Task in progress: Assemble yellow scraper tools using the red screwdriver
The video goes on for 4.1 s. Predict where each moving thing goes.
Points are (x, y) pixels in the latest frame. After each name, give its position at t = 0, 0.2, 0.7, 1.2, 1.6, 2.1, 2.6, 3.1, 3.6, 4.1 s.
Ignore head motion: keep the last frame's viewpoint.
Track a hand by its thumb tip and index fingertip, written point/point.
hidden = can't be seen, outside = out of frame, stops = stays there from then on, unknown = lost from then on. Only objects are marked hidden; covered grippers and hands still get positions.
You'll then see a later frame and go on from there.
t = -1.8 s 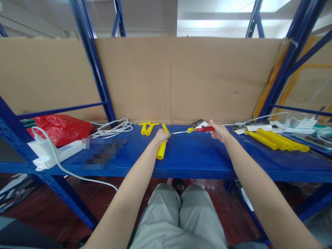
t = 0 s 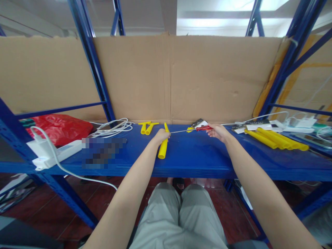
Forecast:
red screwdriver: (198, 129) (198, 128) (198, 129) (198, 130) (201, 129) (203, 133) (205, 134) (205, 135) (205, 134) (209, 135)
left hand: (169, 135)/(171, 136) (170, 138)/(172, 137) (170, 139)/(172, 138) (169, 138)/(172, 138) (169, 138)/(171, 138) (169, 138)/(171, 138) (170, 138)/(172, 138) (174, 135)/(171, 128) (178, 133)/(177, 124) (173, 138)/(177, 131)
right hand: (207, 123)/(206, 126) (207, 125)/(206, 125) (207, 125)/(206, 126) (209, 125)/(207, 126) (212, 126)/(209, 127) (211, 130)/(210, 133) (212, 130)/(214, 134) (215, 130)/(215, 135) (211, 132)/(210, 131) (215, 134)/(215, 134)

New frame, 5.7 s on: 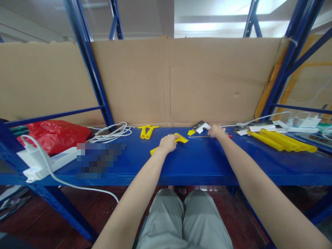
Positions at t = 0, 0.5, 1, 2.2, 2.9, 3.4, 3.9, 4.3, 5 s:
right hand: (210, 133)/(209, 133) (209, 134)/(210, 130) (205, 130)/(205, 129) (188, 135)/(187, 138) (186, 135)/(186, 137) (185, 136)/(187, 133) (185, 137)/(186, 136) stops

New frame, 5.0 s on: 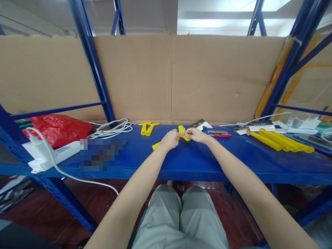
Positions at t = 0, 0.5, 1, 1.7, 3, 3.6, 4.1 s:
left hand: (177, 137)/(184, 133) (177, 137)/(184, 134) (177, 136)/(183, 132) (176, 136)/(182, 132) (177, 135)/(186, 129) (177, 126)/(176, 115) (181, 134)/(178, 125)
right hand: (186, 135)/(186, 136) (186, 135)/(187, 136) (185, 134)/(185, 135) (183, 134)/(183, 129) (187, 131)/(185, 127) (214, 130)/(211, 129) (213, 132)/(209, 131)

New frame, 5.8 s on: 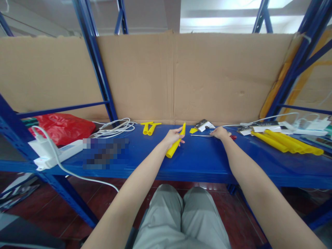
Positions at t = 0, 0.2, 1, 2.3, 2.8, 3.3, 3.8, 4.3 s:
left hand: (184, 136)/(182, 126) (184, 137)/(182, 126) (185, 137)/(181, 127) (187, 135)/(187, 126) (187, 136)/(188, 125) stops

